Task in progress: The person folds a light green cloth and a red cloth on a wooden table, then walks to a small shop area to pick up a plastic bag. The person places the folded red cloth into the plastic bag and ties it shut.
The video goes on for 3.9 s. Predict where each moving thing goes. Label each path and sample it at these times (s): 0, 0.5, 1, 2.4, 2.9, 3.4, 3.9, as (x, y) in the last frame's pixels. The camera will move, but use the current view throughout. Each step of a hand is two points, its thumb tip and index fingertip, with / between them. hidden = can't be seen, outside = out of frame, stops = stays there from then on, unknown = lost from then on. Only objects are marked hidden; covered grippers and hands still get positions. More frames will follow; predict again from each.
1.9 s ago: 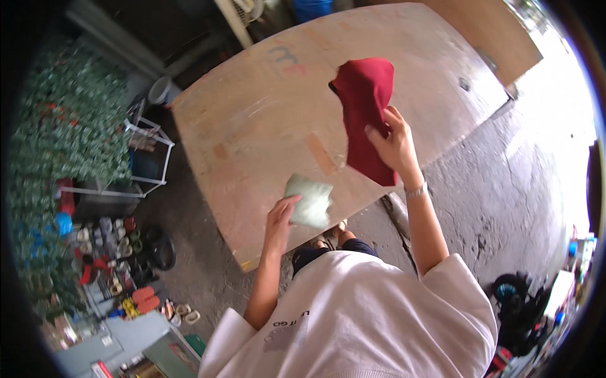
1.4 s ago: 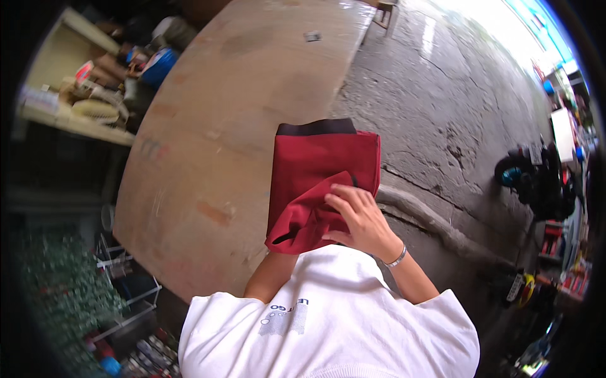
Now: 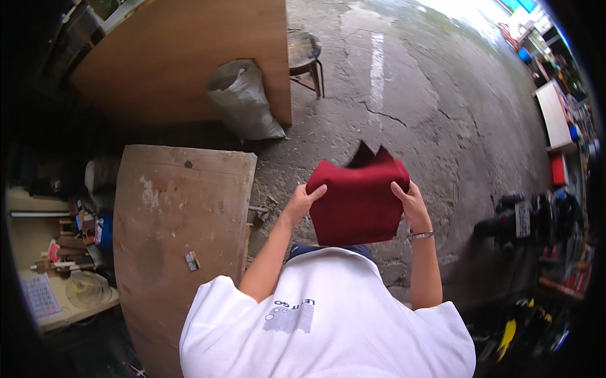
red cloth: (358, 200) (356, 136) (279, 95) (75, 94) (72, 101) (66, 109) (65, 111)
light green cloth: hidden hidden hidden (96, 129) (78, 118) (67, 123) (67, 126)
left hand: (325, 187)/(330, 186) (331, 142)/(325, 156) (260, 102)/(264, 119) (95, 124)/(95, 126) (76, 114)/(79, 115) (66, 121)/(68, 120) (68, 120)/(69, 120)
right hand: (394, 182)/(390, 175) (386, 135)/(388, 140) (310, 85)/(305, 78) (77, 86)/(73, 86) (65, 93)/(64, 91) (64, 98)/(65, 99) (61, 104)/(64, 104)

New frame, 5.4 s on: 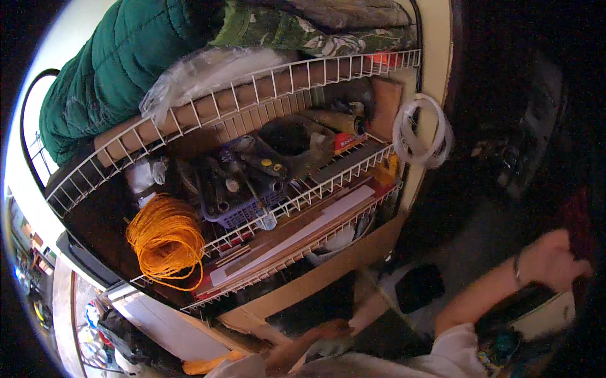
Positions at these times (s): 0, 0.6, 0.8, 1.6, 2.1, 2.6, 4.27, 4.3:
red cloth: (578, 232) outside outside hidden hidden hidden hidden hidden
light green cloth: (320, 352) (321, 341) (333, 334) (330, 328) (346, 314) (438, 347) hidden hidden
left hand: (347, 332)/(345, 328) (328, 319)/(328, 320) (331, 318)/(331, 319) (339, 306)/(331, 309) (350, 301)/(346, 290) (395, 316)/(396, 312) (397, 323)/(395, 318) (393, 324)/(392, 319)
right hand: (573, 220)/(579, 241) outside (354, 1)/outside outside (353, 262)/(364, 238) (445, 354)/(452, 354) (470, 245)/(472, 224) (473, 219)/(476, 196)

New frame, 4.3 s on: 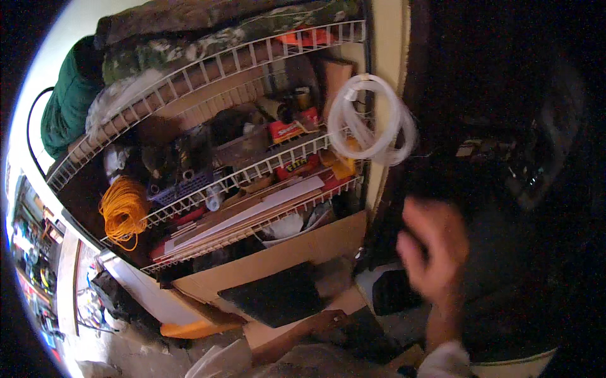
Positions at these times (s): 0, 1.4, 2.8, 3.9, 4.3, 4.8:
red cloth: hidden (333, 214) (114, 357) (76, 349) (67, 340) hidden
left hand: (344, 324)/(347, 319) (292, 289)/(315, 253) (106, 353)/(112, 345) (76, 352)/(79, 351) unknown

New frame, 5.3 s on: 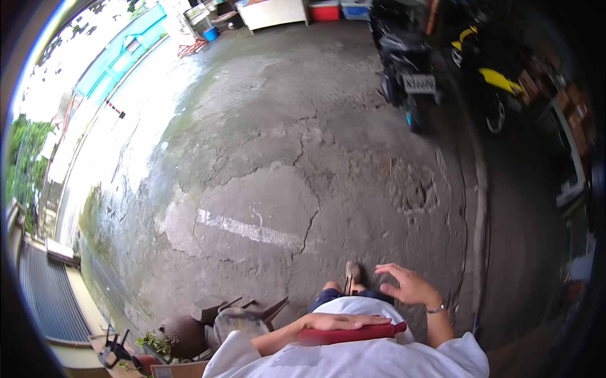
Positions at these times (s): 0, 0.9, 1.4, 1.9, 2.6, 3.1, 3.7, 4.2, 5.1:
red cloth: (350, 334) (296, 48) (300, 13) outside outside outside outside outside outside
left hand: (357, 320)/(383, 321) (276, 48)/(298, 53) (295, 19)/(293, 20) (314, 1)/(314, 4) outside outside outside outside outside
right hand: (380, 291)/(375, 280) (310, 45)/(306, 45) (305, 6)/(306, 7) outside outside outside outside outside outside

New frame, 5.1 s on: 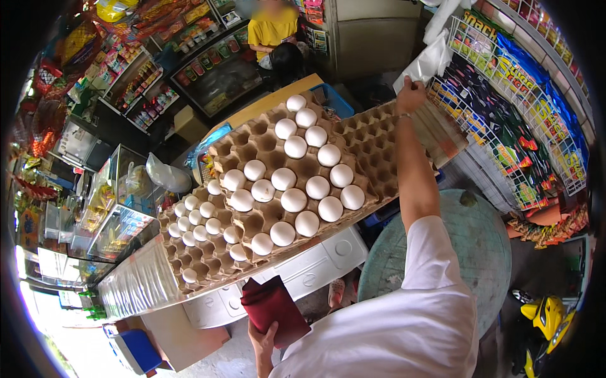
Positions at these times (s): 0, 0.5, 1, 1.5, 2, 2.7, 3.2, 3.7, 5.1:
red cloth: (275, 310) (275, 305) (275, 303) (276, 304) (279, 306) (286, 307) (309, 303) (312, 306) (449, 174)
left hand: (275, 323)/(261, 311) (275, 318)/(261, 305) (275, 315)/(261, 301) (276, 317)/(263, 304) (279, 319)/(266, 306) (284, 320)/(273, 307) (300, 317)/(293, 304) (299, 319)/(296, 307) (449, 123)/(437, 107)
right hand: (405, 77)/(409, 85) (420, 90)/(426, 88) (430, 95)/(430, 98) (433, 93)/(434, 97) (445, 111)/(450, 109) (453, 92)/(451, 101) (457, 85)/(457, 94) (454, 83)/(451, 94) (459, 95)/(464, 103)

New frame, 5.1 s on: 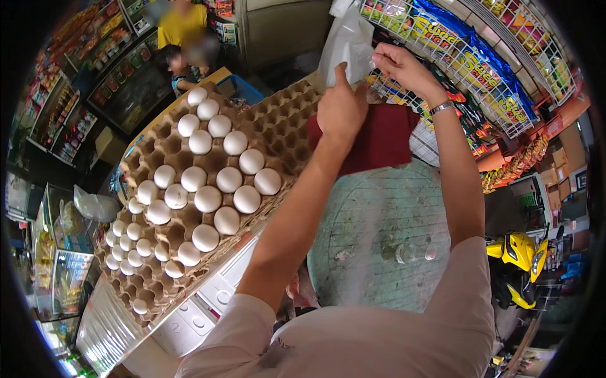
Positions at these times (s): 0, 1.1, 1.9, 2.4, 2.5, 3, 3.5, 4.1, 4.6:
red cloth: (371, 138) (382, 127) (344, 267) (314, 314) (305, 323) outside outside outside outside
clear plastic bag: (352, 55) (355, 50) (364, 82) (355, 261) (353, 299) outside outside outside outside
left hand: (362, 87)/(347, 74) (359, 63)/(358, 70) (349, 155)/(347, 150) (318, 277)/(334, 286) (317, 288)/(331, 297) outside outside outside outside
right hand: (371, 58)/(378, 66) (371, 72)/(379, 76) (357, 126)/(358, 127) (362, 313)/(363, 314) (357, 346)/(359, 347) outside outside outside outside

